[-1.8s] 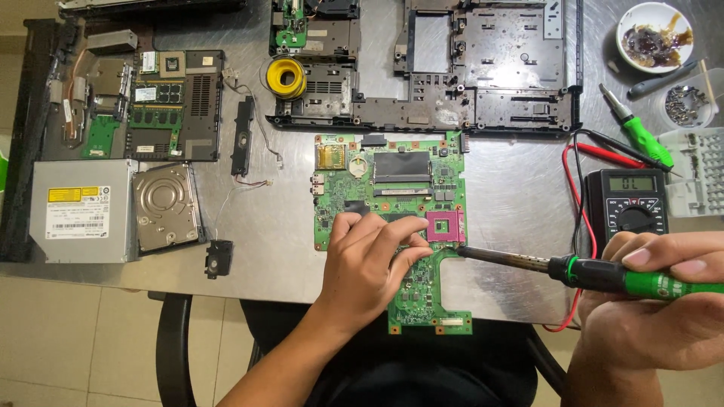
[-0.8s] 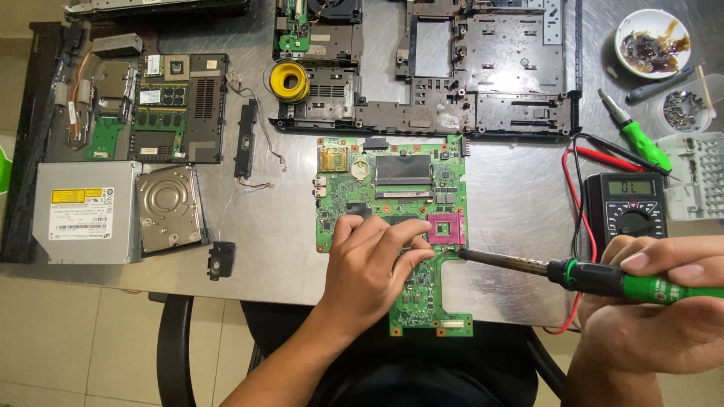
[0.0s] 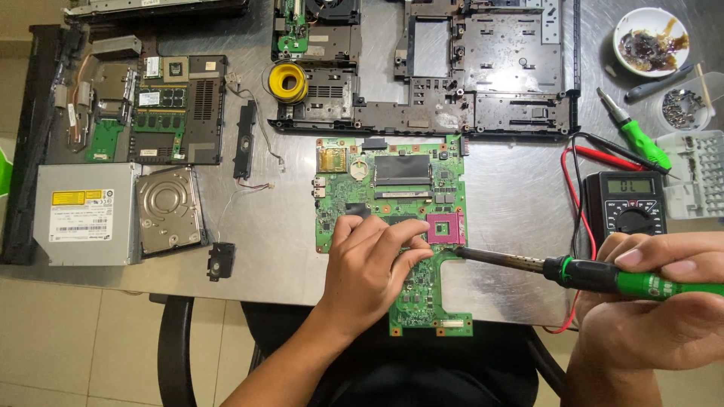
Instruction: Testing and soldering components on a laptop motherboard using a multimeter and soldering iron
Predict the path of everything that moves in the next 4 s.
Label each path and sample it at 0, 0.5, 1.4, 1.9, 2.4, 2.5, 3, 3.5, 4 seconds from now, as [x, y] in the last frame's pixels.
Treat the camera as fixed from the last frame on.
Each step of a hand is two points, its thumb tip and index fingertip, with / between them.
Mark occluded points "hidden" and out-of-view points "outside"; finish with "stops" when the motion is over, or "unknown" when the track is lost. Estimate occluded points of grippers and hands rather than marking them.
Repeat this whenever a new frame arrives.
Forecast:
green and black soldering iron: [586, 274] [585, 275] [588, 275] [587, 275] [588, 276] [590, 276] [589, 274] [586, 274] [627, 272]
left hand: [428, 245]/[425, 226] [430, 245]/[426, 226] [429, 244]/[425, 226] [429, 245]/[426, 226] [428, 244]/[425, 226] [428, 245]/[425, 226] [429, 245]/[425, 226] [431, 243]/[426, 224] [424, 244]/[410, 222]
right hand: [718, 311]/[678, 279] [719, 314]/[677, 280] [721, 314]/[680, 279] [720, 313]/[680, 278] [722, 314]/[681, 280] [721, 313]/[682, 280] [722, 313]/[683, 279] [718, 312]/[679, 281] outside/[712, 276]

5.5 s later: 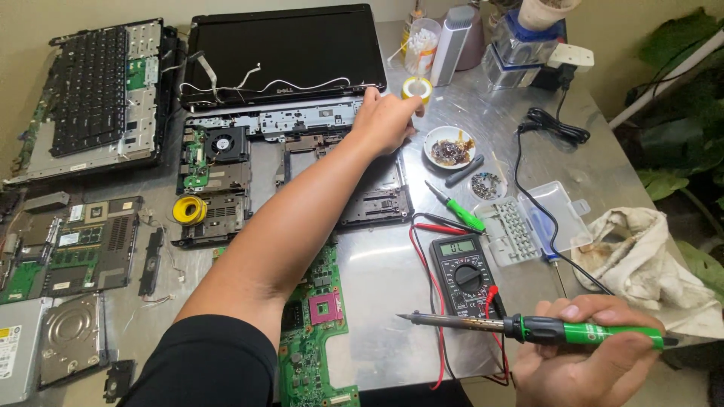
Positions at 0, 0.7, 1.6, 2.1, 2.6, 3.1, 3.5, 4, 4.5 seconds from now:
green and black soldering iron: [534, 329] [533, 170] [499, 140] [506, 140] [509, 143] [510, 144] [508, 144] [508, 144] [502, 144]
yellow solder wire spool: [189, 209] [189, 209] [203, 203] [286, 211] hidden hidden hidden hidden hidden
left hand: [414, 129]/[416, 115] [230, 210]/[232, 182] [213, 220]/[209, 179] [314, 184]/[324, 187] [408, 136]/[410, 133] [434, 133]/[434, 124] [433, 131]/[442, 122] [429, 136]/[446, 126] [428, 137]/[439, 121]
right hand: [652, 341]/[604, 324] [588, 176]/[590, 170] [531, 122]/[527, 126] [539, 124]/[542, 124] [541, 135]/[541, 132] [544, 137]/[544, 134] [541, 136]/[543, 134] [542, 135]/[543, 136] [526, 138]/[530, 141]

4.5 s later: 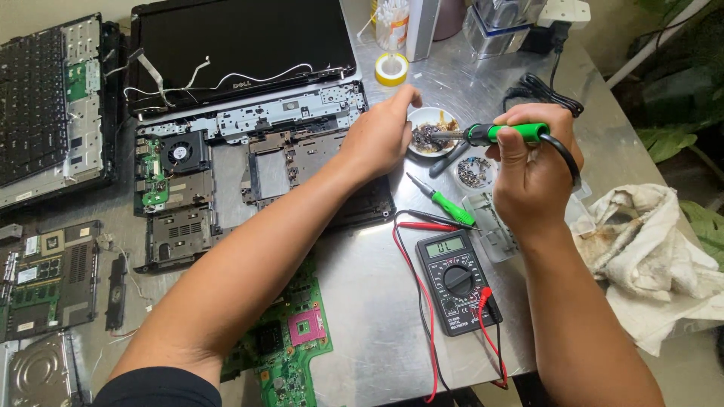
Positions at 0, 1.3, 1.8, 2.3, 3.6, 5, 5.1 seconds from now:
right hand: [507, 127]/[514, 127] [500, 136]/[508, 132] [500, 139]/[507, 133] [492, 147]/[501, 136] [497, 142]/[503, 136] stops

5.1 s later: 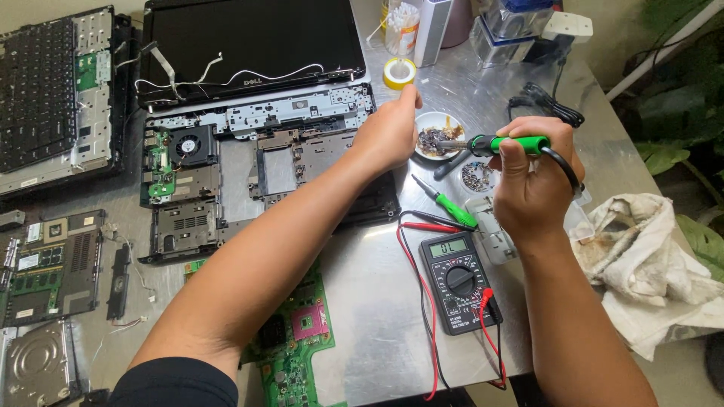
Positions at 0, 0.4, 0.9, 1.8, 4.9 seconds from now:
green and black soldering iron: [484, 146] [491, 140] [492, 140] [490, 143] [456, 323]
left hand: [408, 126]/[414, 108] [407, 126]/[414, 108] [402, 123]/[409, 104] [396, 124]/[405, 108] [250, 360]/[263, 362]
right hand: [509, 140]/[514, 137] [522, 135]/[525, 134] [527, 135]/[531, 130] [528, 137]/[533, 131] [486, 306]/[480, 301]

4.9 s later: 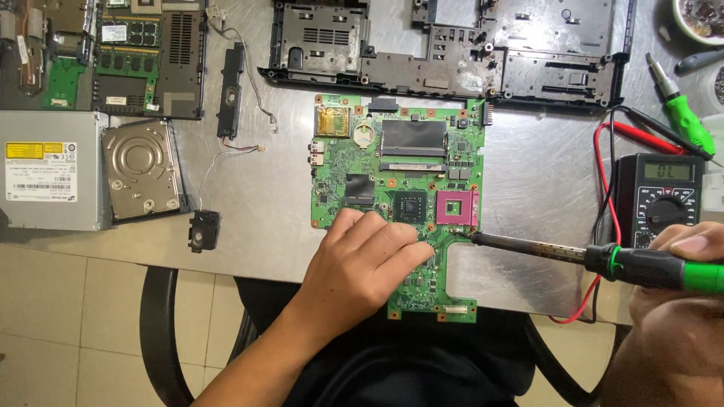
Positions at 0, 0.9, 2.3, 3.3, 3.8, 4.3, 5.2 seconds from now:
left hand: [410, 241]/[423, 247] [417, 241]/[424, 248] [424, 246]/[427, 238] stops
right hand: [700, 261]/[683, 252] outside/[698, 251] outside outside outside outside outside

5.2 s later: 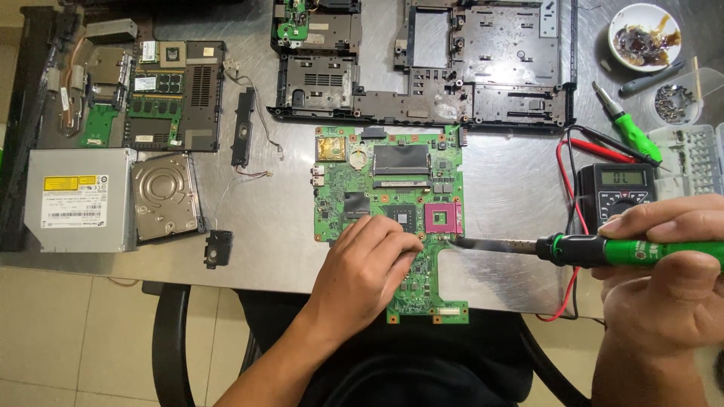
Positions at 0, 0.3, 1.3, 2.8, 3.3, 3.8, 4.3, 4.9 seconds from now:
green and black soldering iron: [577, 250] [614, 239] outside outside outside outside outside outside
left hand: [414, 251]/[413, 246] [407, 242]/[407, 235] [634, 25]/[636, 14] [633, 32]/[638, 26] [632, 34]/[634, 26] stops
right hand: [707, 250]/[667, 237] [720, 219]/[700, 219] outside outside outside outside outside outside

